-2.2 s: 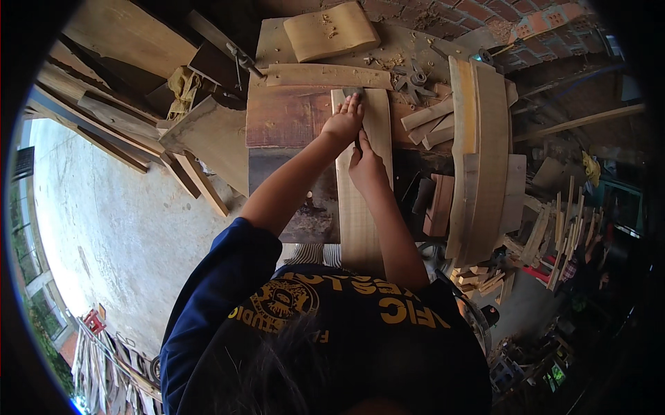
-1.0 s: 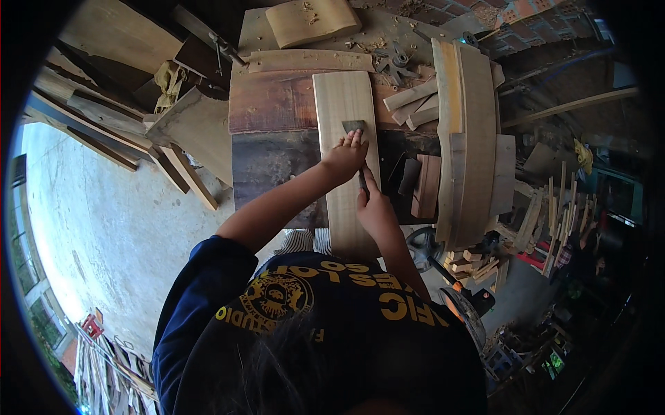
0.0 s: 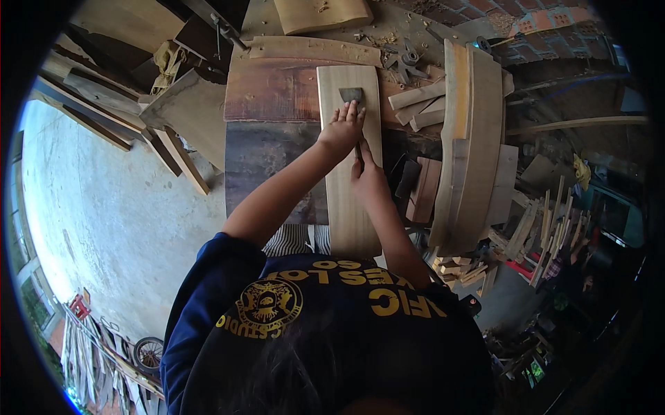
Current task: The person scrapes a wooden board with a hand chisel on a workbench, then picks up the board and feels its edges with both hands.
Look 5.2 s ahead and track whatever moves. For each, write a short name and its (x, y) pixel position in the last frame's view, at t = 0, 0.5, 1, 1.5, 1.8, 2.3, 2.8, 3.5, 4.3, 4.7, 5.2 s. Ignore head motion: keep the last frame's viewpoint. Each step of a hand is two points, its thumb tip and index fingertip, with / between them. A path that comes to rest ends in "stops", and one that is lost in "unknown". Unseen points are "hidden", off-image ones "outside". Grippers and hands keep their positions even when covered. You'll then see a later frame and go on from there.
wide-blade hand chisel with dark wooden handle: (356, 137) (362, 211) (371, 250) (377, 170) (374, 184) (376, 164) (375, 146) (378, 109) (375, 104) (368, 168) (356, 242)
left hand: (350, 132)/(362, 109) (319, 230)/(312, 218) (318, 238)/(313, 232) (315, 240)/(310, 234) (316, 243)/(311, 236) (334, 223)/(324, 191) (325, 235)/(332, 207) (323, 236)/(332, 207) (317, 221)/(312, 197) (320, 242)/(317, 234) (303, 227)/(306, 227)
right hand: (357, 162)/(363, 136) (362, 240)/(369, 217) (375, 280)/(378, 259) (372, 197)/(379, 177) (371, 210)/(378, 189) (371, 190)/(380, 169) (368, 171)/(377, 152) (373, 128)/(382, 111) (369, 126)/(380, 108) (366, 196)/(375, 174) (361, 267)/(364, 247)

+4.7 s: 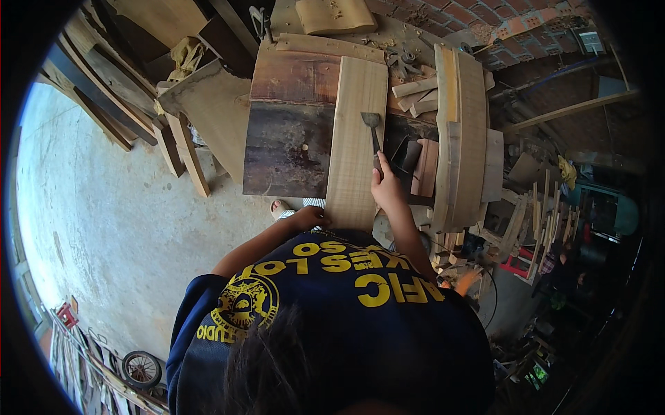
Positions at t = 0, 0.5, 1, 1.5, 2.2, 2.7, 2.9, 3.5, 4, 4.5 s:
wide-blade hand chisel with dark wooden handle: (376, 148) (367, 215) (338, 197) (344, 173) (296, 191) (301, 227) (308, 216) (315, 203) (323, 179) (324, 167)
left hand: (329, 224)/(325, 220) (313, 210)/(315, 212) (315, 220)/(312, 222) (317, 223)/(312, 225) (298, 196)/(295, 193) (302, 238)/(294, 235) (308, 228)/(300, 225) (316, 214)/(309, 213) (325, 189)/(316, 190) (326, 177)/(318, 179)
right hand: (375, 172)/(382, 154) (374, 240)/(375, 219) (345, 223)/(347, 204) (344, 202)/(349, 179) (291, 225)/(295, 222) (306, 214)/(308, 226) (317, 196)/(313, 215) (321, 180)/(319, 202) (327, 157)/(328, 182) (329, 148)/(329, 168)

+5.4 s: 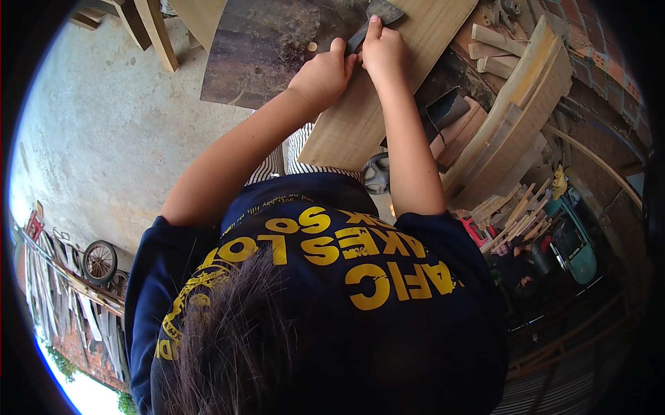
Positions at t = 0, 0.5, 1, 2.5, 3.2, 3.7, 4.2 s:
wide-blade hand chisel with dark wooden handle: (359, 38) (368, 27) (376, 15) outside (435, 120) (412, 153) (373, 76)
long pale wooden board: (387, 64) (387, 64) (387, 64) (387, 64) (387, 64) (387, 64) (396, 49)
left hand: (354, 58)/(337, 57) (365, 45)/(348, 45) (373, 32)/(356, 33) outside (408, 42)/(407, 5) (448, 1)/outside (337, 125)/(345, 128)
right hand: (373, 20)/(362, 42) (383, 7)/(377, 30) outside/(386, 18) outside (459, 99)/(440, 107) (423, 139)/(410, 142) (386, 56)/(372, 65)

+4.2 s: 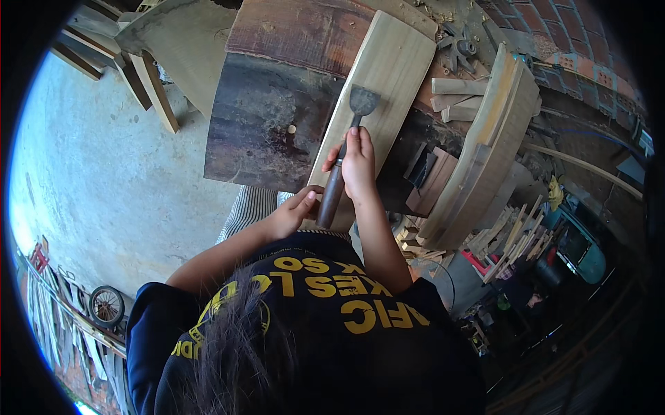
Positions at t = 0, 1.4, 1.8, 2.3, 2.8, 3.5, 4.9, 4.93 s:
wide-blade hand chisel with dark wooden handle: (346, 148) (347, 120) (345, 124) (350, 106) (363, 84) (369, 64) (297, 195) (296, 196)
long pale wooden board: (367, 114) (358, 126) stops
left hand: (319, 196)/(328, 195) (342, 170)/(321, 164) (337, 177)/(315, 169) (346, 159)/(322, 153) (356, 133)/(333, 128) (363, 112)/(339, 106) (281, 238)/(272, 222) (280, 238)/(271, 222)
right hand: (355, 128)/(345, 137) (348, 97)/(371, 79) (344, 99)/(365, 81) (351, 82)/(370, 67) (364, 56)/(382, 43) (372, 38)/(391, 25) (295, 182)/(312, 153) (294, 182)/(311, 153)

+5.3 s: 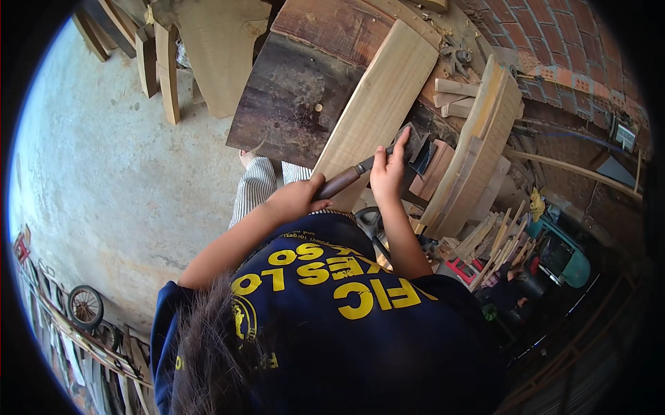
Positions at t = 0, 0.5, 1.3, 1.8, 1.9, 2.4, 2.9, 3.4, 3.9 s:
wide-blade hand chisel with dark wooden handle: (366, 165) (391, 187) (362, 187) (362, 195) (358, 192) (359, 180) (360, 173) (363, 163) (368, 146)
left hand: (331, 207)/(319, 187) (349, 196)/(360, 176) (374, 132)/(384, 119) (392, 81)/(400, 66) (386, 90)/(395, 72) (361, 182)/(376, 169) (363, 174)/(374, 159) (368, 165)/(376, 152) (376, 147)/(383, 136)
right hand: (380, 149)/(408, 131) (383, 183)/(409, 174) (352, 195)/(355, 192) (357, 208)/(361, 202) (357, 205)/(361, 198) (351, 191)/(357, 177) (353, 185)/(358, 174) (355, 177)/(359, 167) (360, 160)/(365, 150)

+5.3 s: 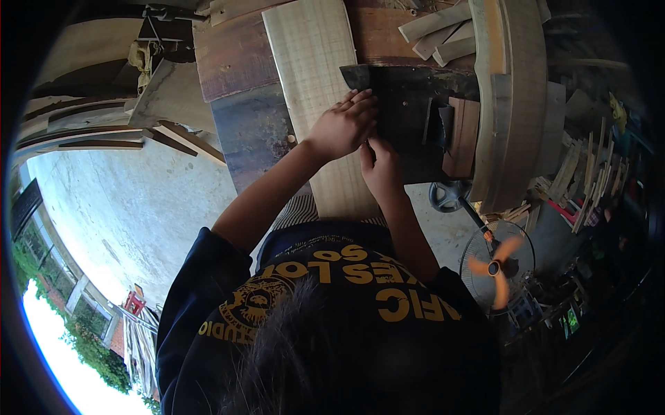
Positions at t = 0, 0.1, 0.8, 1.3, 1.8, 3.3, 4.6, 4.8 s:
wide-blade hand chisel with dark wooden handle: (366, 127) (365, 115) (362, 82) (359, 61) (356, 47) (358, 136) (354, 121) (356, 131)
left hand: (370, 123)/(374, 109) (370, 113)/(373, 99) (368, 80)/(372, 68) (363, 62)/(365, 53) (359, 46)/(363, 34) (348, 133)/(368, 121) (343, 117)/(365, 106) (343, 127)/(366, 116)
right hand: (363, 142)/(366, 130) (362, 131)/(364, 120) (358, 102)/(359, 95) (353, 80)/(355, 67) (349, 64)/(352, 52) (356, 154)/(360, 134) (352, 138)/(357, 116) (355, 147)/(361, 122)

